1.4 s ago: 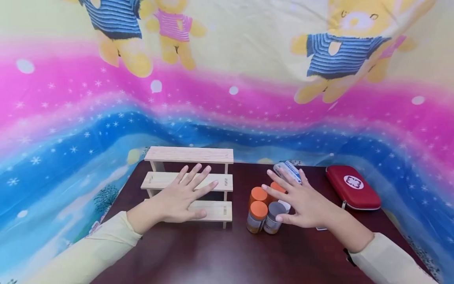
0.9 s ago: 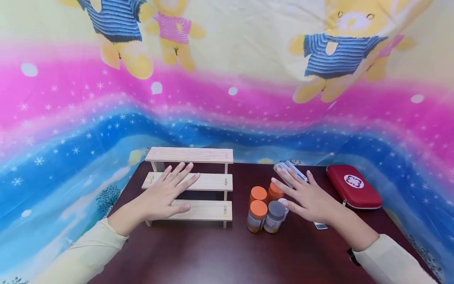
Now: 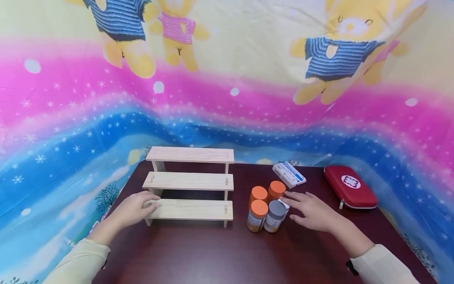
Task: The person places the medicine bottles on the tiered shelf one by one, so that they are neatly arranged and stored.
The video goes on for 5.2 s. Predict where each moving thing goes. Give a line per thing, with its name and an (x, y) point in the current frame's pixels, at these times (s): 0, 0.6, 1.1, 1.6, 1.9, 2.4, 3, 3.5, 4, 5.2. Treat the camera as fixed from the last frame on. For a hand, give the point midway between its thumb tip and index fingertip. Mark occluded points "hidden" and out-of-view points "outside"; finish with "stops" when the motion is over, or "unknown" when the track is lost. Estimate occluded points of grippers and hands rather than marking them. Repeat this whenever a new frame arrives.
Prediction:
gray-capped medicine bottle: (275, 217) (275, 217) (275, 217) (275, 217) (276, 218) (289, 208) (282, 187) (266, 170) (252, 157) (230, 145)
left hand: (160, 202) (153, 201) (150, 203) (148, 207) (149, 207) (153, 207) stops
right hand: (288, 209) (284, 211) (280, 210) (276, 211) (278, 212) (291, 200) (287, 178) (269, 162) (253, 146) (230, 135)

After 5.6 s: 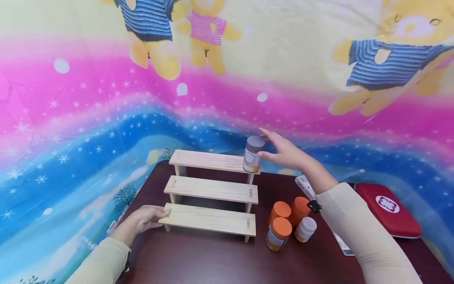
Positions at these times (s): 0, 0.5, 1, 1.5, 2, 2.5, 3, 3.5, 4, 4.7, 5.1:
large orange medicine bottle: (299, 210) (299, 210) (299, 210) (299, 210) (299, 211) (299, 210) (298, 204) (301, 195) (295, 184) (277, 165) (253, 150)
right hand: (260, 141) (301, 175) (301, 205) (300, 210) (300, 205) (300, 207) (300, 200) (304, 186) (298, 173) (278, 153) (253, 137)

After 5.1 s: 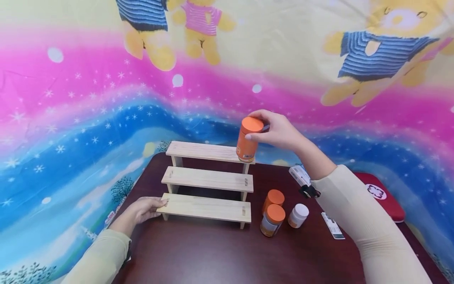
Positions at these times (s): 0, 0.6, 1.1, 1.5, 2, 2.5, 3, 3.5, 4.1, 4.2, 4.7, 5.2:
large orange medicine bottle: (249, 140) (223, 136) (215, 140) (216, 140) stops
right hand: (249, 127) (222, 126) (213, 132) (215, 133) (215, 129) (234, 114) (278, 132) (291, 165) (280, 189) (278, 190) (278, 204) (277, 213)

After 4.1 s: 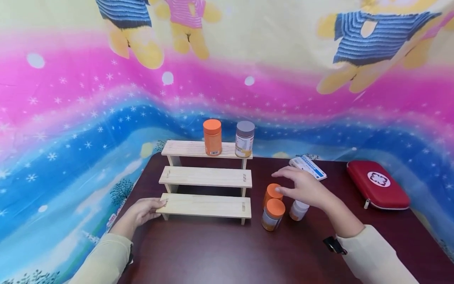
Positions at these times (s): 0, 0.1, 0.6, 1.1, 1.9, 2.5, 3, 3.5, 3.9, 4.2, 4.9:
orange-capped bottle with white label: (272, 215) (272, 215) (272, 215) (272, 215) (272, 217) (269, 210) (249, 188) (207, 153) (188, 137) (176, 130) (183, 137)
right hand: (277, 184) (276, 185) (276, 198) (275, 208) (274, 212) (273, 204) (249, 180) (204, 142) (182, 124) (170, 121) (177, 127)

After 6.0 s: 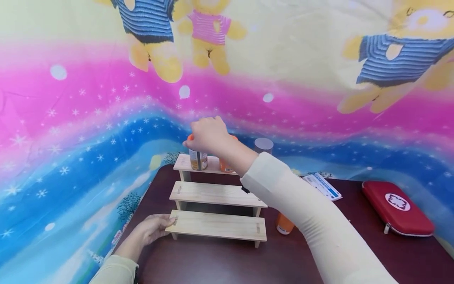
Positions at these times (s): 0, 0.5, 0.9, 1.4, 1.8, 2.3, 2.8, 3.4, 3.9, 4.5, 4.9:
small white medicine bottle: (318, 236) (318, 236) (318, 236) (318, 236) (318, 236) (324, 233) (322, 233) (332, 225) (336, 206) (305, 183) (281, 182)
right hand: (190, 139) (211, 110) (254, 120) (310, 181) (326, 214) (326, 227) (324, 226) (335, 220) (340, 202) (307, 179) (283, 177)

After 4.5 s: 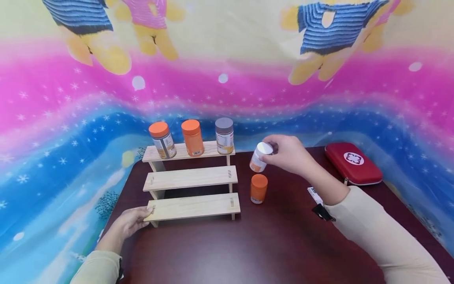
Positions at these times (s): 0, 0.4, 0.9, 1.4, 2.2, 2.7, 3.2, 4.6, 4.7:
small white medicine bottle: (261, 157) (241, 159) (227, 165) stops
right hand: (264, 153) (243, 155) (227, 159) (225, 161) (231, 161) (253, 150) (271, 151) (259, 182) (259, 183)

